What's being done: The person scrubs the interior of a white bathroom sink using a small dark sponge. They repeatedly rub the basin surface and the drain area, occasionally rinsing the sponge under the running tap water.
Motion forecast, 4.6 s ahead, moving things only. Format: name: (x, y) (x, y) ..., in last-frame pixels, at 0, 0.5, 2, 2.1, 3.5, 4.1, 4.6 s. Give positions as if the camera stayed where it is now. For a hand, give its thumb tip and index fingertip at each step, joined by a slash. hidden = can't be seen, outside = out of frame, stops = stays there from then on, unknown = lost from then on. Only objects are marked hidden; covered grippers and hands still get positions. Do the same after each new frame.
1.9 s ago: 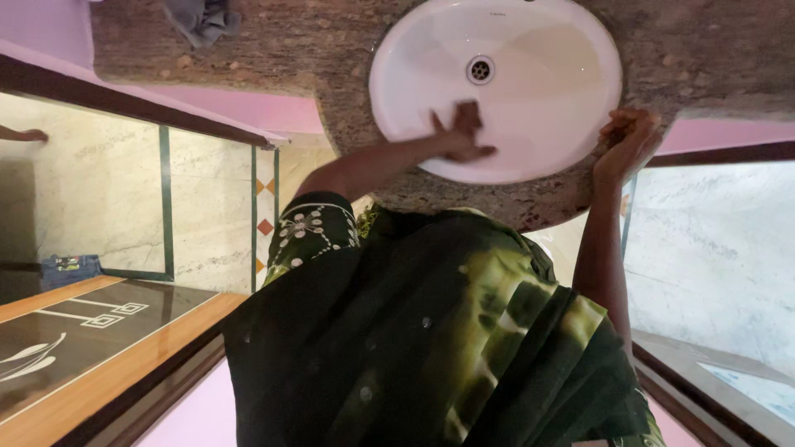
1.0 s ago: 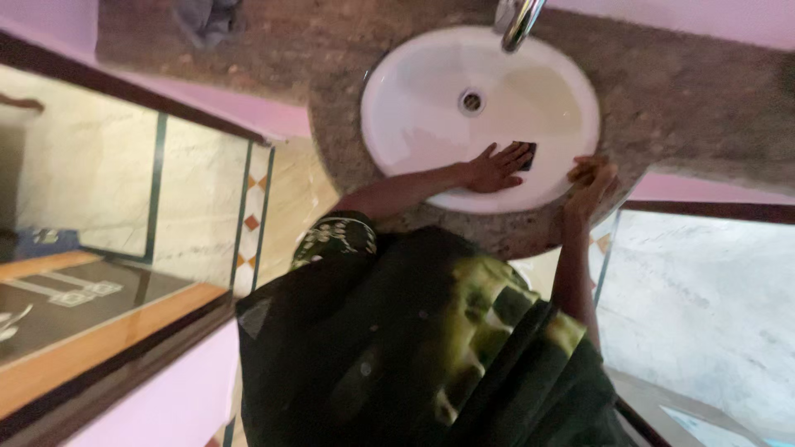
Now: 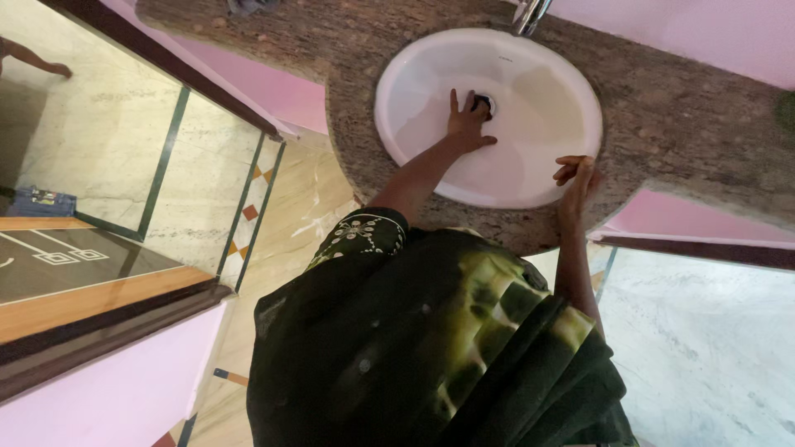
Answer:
small dark sponge: (481, 106) (420, 134) (435, 143) (444, 134) (407, 45) (551, 65) (523, 170)
left hand: (495, 144)/(486, 110) (452, 173)/(434, 140) (470, 172)/(452, 140) (478, 169)/(455, 135) (435, 94)/(424, 38) (553, 122)/(567, 65) (530, 187)/(535, 165)
right hand: (593, 159)/(561, 162) (599, 162)/(562, 162) (601, 162)/(564, 163) (602, 162)/(565, 163) (592, 163)/(558, 162) (598, 164)/(562, 161) (621, 164)/(580, 158)

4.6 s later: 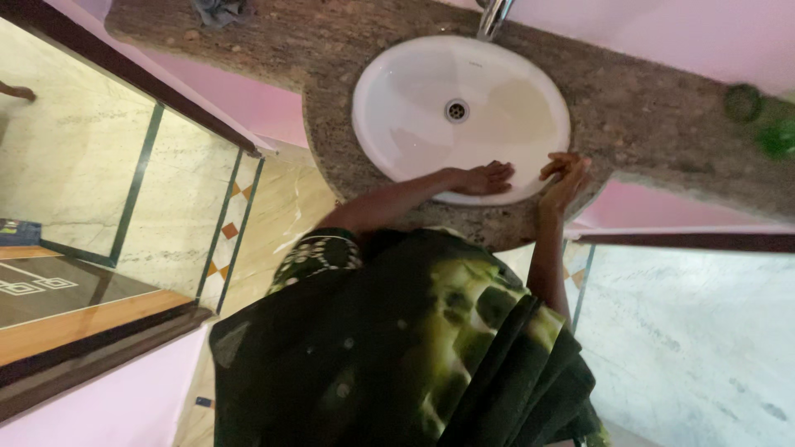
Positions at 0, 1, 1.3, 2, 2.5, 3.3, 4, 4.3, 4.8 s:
small dark sponge: (501, 171) (436, 97) (404, 114) (400, 147) (499, 187) (570, 92) (397, 51) (383, 116) (420, 81)
left hand: (508, 188)/(511, 166) (441, 131)/(447, 96) (427, 149)/(415, 109) (425, 168)/(410, 148) (491, 215)/(510, 199) (563, 135)/(580, 92) (396, 98)/(408, 54) (418, 152)/(401, 112) (433, 119)/(432, 79)
right hand: (591, 161)/(553, 157) (579, 163)/(544, 161) (580, 157)/(544, 156) (586, 160)/(550, 159) (607, 162)/(567, 157) (631, 173)/(593, 158) (628, 165)/(586, 154) (623, 163)/(582, 152) (615, 159)/(573, 151)

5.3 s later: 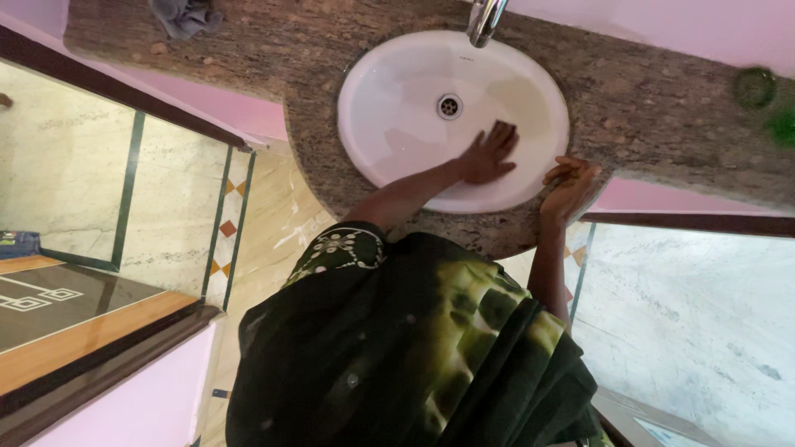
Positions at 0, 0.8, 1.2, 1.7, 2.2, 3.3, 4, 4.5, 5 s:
small dark sponge: (503, 133) (441, 183) (366, 156) (384, 65) (503, 61) (510, 187) (495, 73) (455, 177) (430, 108)
left hand: (515, 166)/(517, 132) (468, 208)/(456, 174) (420, 195)/(379, 152) (420, 115)/(390, 64) (514, 126)/(510, 60) (516, 208)/(518, 180) (545, 60)/(490, 57) (460, 205)/(467, 176) (433, 154)/(439, 108)
right hand: (603, 173)/(561, 164) (593, 165)/(555, 159) (590, 163)/(556, 160) (587, 167)/(554, 163) (593, 162)/(563, 157) (619, 163)/(583, 151) (623, 164)/(588, 155) (615, 162)/(580, 154) (607, 158)/(568, 151)

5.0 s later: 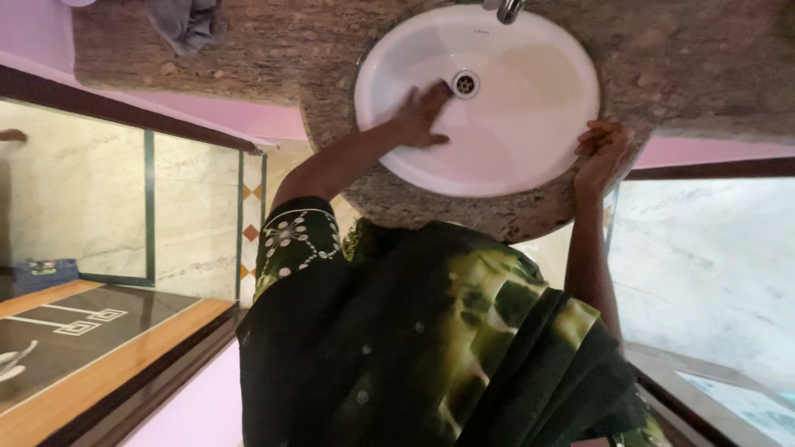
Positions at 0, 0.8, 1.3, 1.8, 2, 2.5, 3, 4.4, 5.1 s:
small dark sponge: (439, 93) (431, 66) (500, 172) (426, 79) (429, 113) (415, 140) (494, 181) (374, 43) (509, 15)
left hand: (446, 142)/(448, 93) (445, 112)/(441, 65) (521, 203)/(508, 165) (464, 132)/(436, 76) (468, 158)/(438, 106) (463, 165)/(424, 124) (514, 222)/(498, 173) (394, 101)/(380, 50) (501, 89)/(513, 22)
right hand: (639, 131)/(593, 127) (620, 127)/(587, 130) (630, 125)/(589, 126) (641, 124)/(600, 124) (643, 121)/(601, 120) (603, 123)/(573, 129) (593, 118)/(560, 128) (602, 130)/(566, 131) (603, 131)/(567, 132)

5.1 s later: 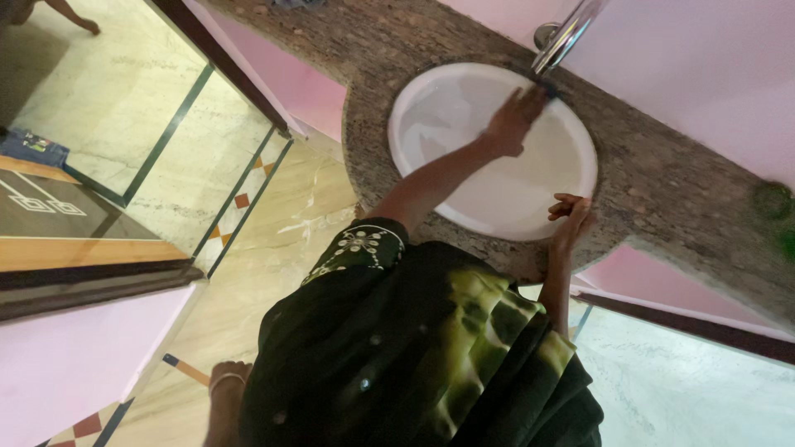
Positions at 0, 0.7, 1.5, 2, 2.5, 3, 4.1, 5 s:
small dark sponge: (543, 92) (516, 214) (485, 192) (442, 170) (449, 135) (455, 97) (474, 181) (490, 131)
left hand: (517, 147)/(544, 98) (516, 238)/(522, 214) (520, 232)/(494, 206) (478, 210)/(470, 170) (470, 182)/(456, 134) (464, 142)/(457, 101) (479, 209)/(485, 184) (486, 172)/(494, 137)
right hand: (590, 202)/(560, 197) (620, 209)/(583, 197) (612, 207)/(575, 196) (611, 209)/(575, 198) (610, 207)/(571, 198) (604, 200)/(567, 191) (604, 205)/(567, 195) (601, 206)/(565, 197)

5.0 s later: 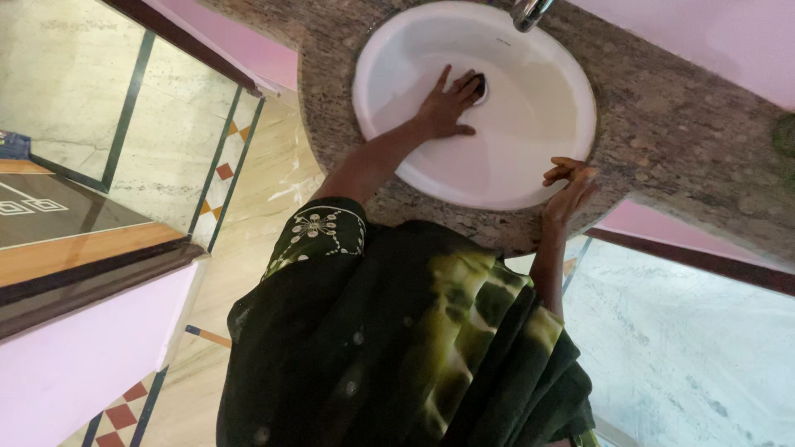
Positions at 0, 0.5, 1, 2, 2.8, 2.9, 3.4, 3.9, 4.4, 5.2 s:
small dark sponge: (475, 86) (467, 93) (416, 95) (485, 159) (478, 170) (437, 125) (472, 97) (522, 188) (467, 91) (516, 140)
left hand: (472, 134)/(479, 92) (486, 141)/(473, 97) (440, 136)/(424, 98) (490, 184)/(494, 158) (485, 188)/(474, 159) (458, 162)/(445, 121) (477, 146)/(480, 97) (516, 208)/(528, 190) (462, 137)/(477, 97) (509, 169)/(526, 137)
right hand: (596, 174)/(557, 161) (603, 170)/(565, 159) (599, 170)/(560, 162) (585, 158)/(551, 153) (593, 159)/(563, 158) (592, 159)/(564, 161) (602, 174)/(574, 175) (602, 179)/(572, 180) (608, 180)/(577, 184) (609, 170)/(580, 172)

